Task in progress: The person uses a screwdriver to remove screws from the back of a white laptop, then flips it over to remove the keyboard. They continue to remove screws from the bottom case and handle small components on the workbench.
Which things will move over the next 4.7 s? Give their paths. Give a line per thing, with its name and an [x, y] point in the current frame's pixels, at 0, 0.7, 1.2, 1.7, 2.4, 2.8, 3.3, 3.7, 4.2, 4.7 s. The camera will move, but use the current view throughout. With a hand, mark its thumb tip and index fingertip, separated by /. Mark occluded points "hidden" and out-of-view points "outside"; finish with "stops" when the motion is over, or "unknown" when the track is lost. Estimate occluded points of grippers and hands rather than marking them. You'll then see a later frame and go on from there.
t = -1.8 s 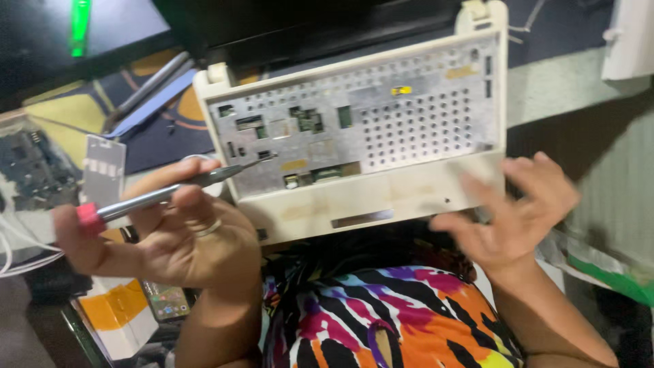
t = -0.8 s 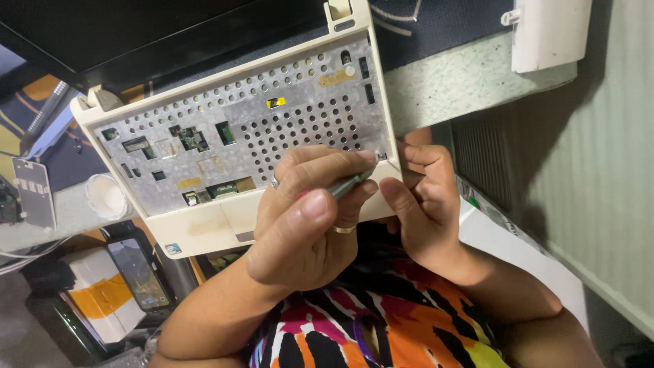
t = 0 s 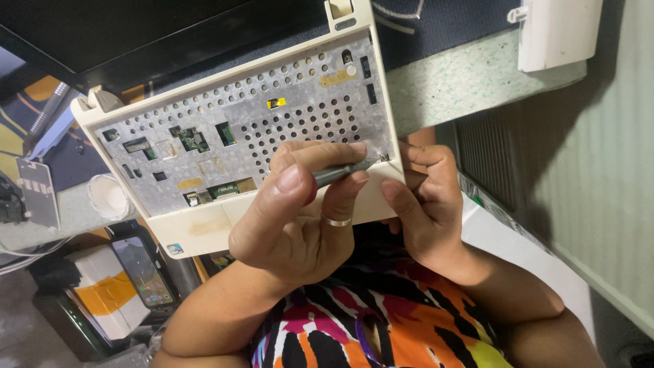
white ASUS laptop: [237, 133] [238, 133] [236, 133] [241, 134] [252, 132] [265, 127] [227, 143] [222, 144] [234, 147] [227, 143]
red-capped precision screwdriver: [332, 174] [346, 183] [359, 201] [236, 223] [78, 255] [37, 260] [56, 240] [44, 242] outside outside
left hand: [354, 169]/[300, 159] [369, 180]/[334, 174] [402, 192]/[354, 218] [278, 212]/[146, 254] [119, 248]/outside [69, 255]/outside [69, 246]/outside [63, 243]/outside [12, 248]/outside [44, 236]/outside
right hand: [391, 184]/[405, 155] [390, 184]/[404, 155] [390, 183]/[403, 153] [387, 192]/[414, 152] [388, 188]/[419, 154] [392, 186]/[427, 156] [315, 187]/[319, 149] [278, 164]/[264, 128] [301, 168]/[292, 139] [300, 167]/[291, 141]

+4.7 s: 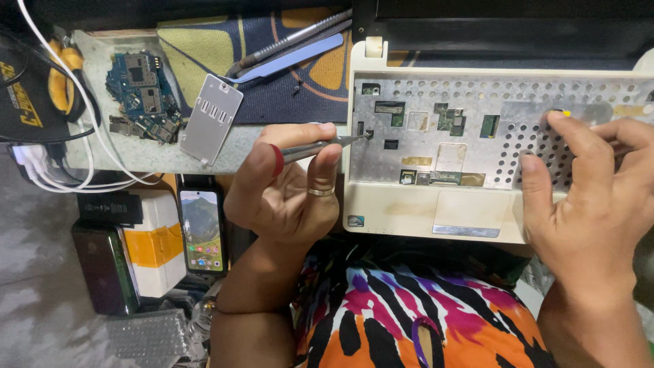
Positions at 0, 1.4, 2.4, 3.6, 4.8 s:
red-capped precision screwdriver: [309, 150] [243, 116] [242, 113] [343, 84] [375, 52]
left hand: [332, 152]/[258, 138] [253, 113]/[155, 113] [256, 108]/[152, 101] [364, 95]/[339, 48] [386, 59]/[372, 9]
right hand: [533, 169]/[562, 142] [475, 222]/[436, 180] [479, 234]/[436, 187] [480, 235]/[436, 186] [485, 233]/[438, 186]

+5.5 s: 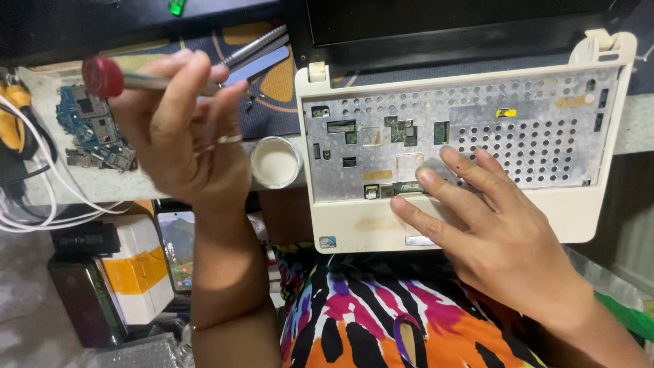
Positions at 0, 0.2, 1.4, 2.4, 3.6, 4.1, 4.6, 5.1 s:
white ASUS laptop: [458, 132] [458, 132] [458, 132] [458, 132] [447, 126] [442, 129] [437, 124] [440, 128]
red-capped precision screwdriver: [158, 82] [148, 70] [162, 57] [156, 72] hidden [216, 25] [221, 42] [201, 18]
left hand: [236, 84]/[202, 63] [253, 78]/[192, 53] [260, 94]/[173, 49] [261, 95]/[154, 66] outside [261, 23]/outside [267, 50]/outside [250, 33]/[246, 1]
right hand: [452, 236]/[399, 201] [452, 236]/[399, 201] [452, 236]/[409, 196] [456, 240]/[425, 218] [452, 241]/[423, 215] [453, 221]/[420, 209] [444, 221]/[411, 207] [436, 226]/[410, 212]

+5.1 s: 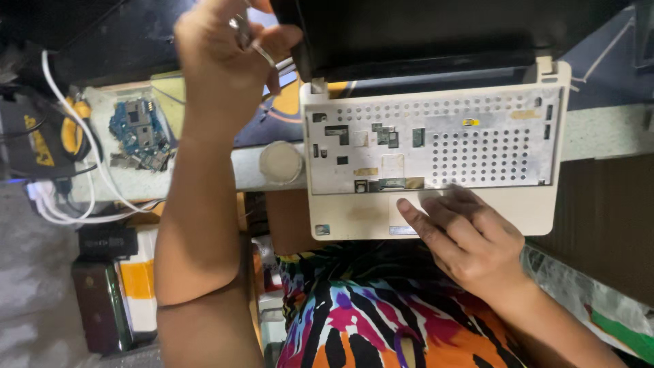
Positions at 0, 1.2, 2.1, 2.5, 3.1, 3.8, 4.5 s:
white ASUS laptop: [429, 131] [445, 108] [435, 110] [443, 132] [439, 142] stops
red-capped precision screwdriver: [243, 31] outside outside [250, 4] [260, 156] [323, 205] [324, 189]
cream laptop keyboard: hidden outside hidden hidden [468, 156] [436, 167] [442, 150]
left hand: [279, 45]/[280, 20] [273, 17]/outside [287, 24]/outside [295, 22]/outside [327, 146]/[305, 117] [326, 207]/[326, 203] [334, 187]/[321, 197]
right hand: [426, 216]/[403, 200] outside outside [596, 183]/[622, 132] [536, 271]/[551, 213] [507, 221]/[525, 170] [510, 197]/[543, 148]

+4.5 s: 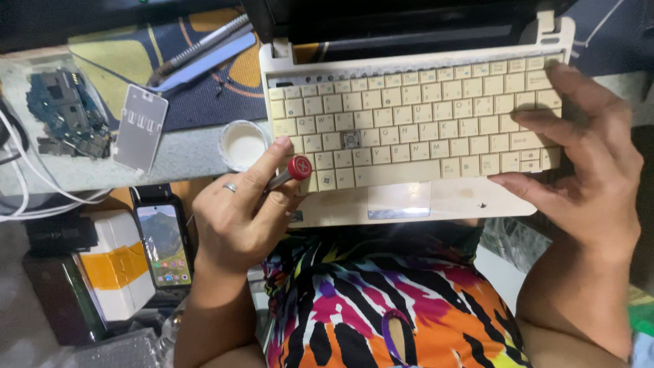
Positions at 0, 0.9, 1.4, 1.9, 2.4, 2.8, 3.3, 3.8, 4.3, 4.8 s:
red-capped precision screwdriver: [281, 178] [286, 168] [227, 169] [221, 144] [238, 115] [236, 112] [252, 95] [258, 74] [259, 79] [301, 112]
cream laptop keyboard: [414, 125] [411, 117] [423, 122] [415, 121] [418, 108] [415, 115] [417, 118] [416, 118] [415, 120] [405, 119]
left hand: [293, 174]/[279, 187] [296, 172]/[285, 173] [297, 187]/[270, 150] [286, 187]/[266, 150] [294, 164]/[264, 99] [292, 168]/[264, 93] [276, 169]/[272, 91] [297, 153]/[280, 80] [295, 153]/[281, 80] [343, 165]/[312, 97]
right hand: [489, 173]/[526, 118] [488, 168]/[527, 111] [516, 174]/[560, 114] [555, 141]/[635, 76] [556, 125]/[618, 68] [547, 132]/[604, 73] [534, 128]/[592, 52] [520, 117]/[569, 55] [500, 120]/[556, 53] [453, 142]/[500, 55]

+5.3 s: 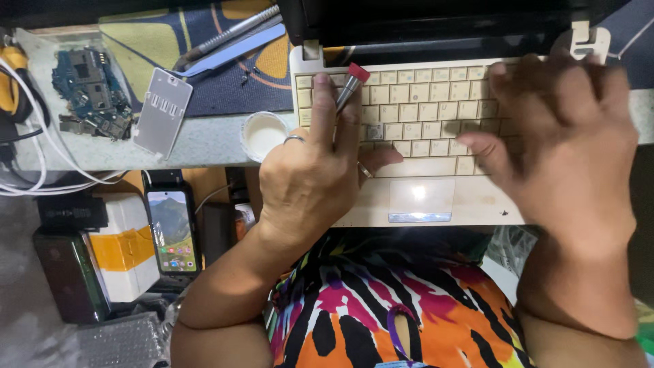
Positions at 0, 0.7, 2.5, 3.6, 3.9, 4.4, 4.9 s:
white ASUS laptop: [434, 118] [434, 118] [452, 118] [464, 91] [493, 76] [539, 59] [556, 64]
red-capped precision screwdriver: [344, 95] [396, 116] hidden [247, 121] [213, 76] [378, 93] [402, 67]
left hand: [400, 149]/[346, 96] [402, 139]/[401, 97] outside [294, 150]/[297, 109] [305, 144]/[285, 94] [423, 126]/[429, 72] [424, 99]/[467, 53]
right hand: [460, 142]/[501, 73] [442, 152]/[454, 91] [472, 189]/[426, 159] [501, 164]/[579, 95] [564, 162]/outside outside outside

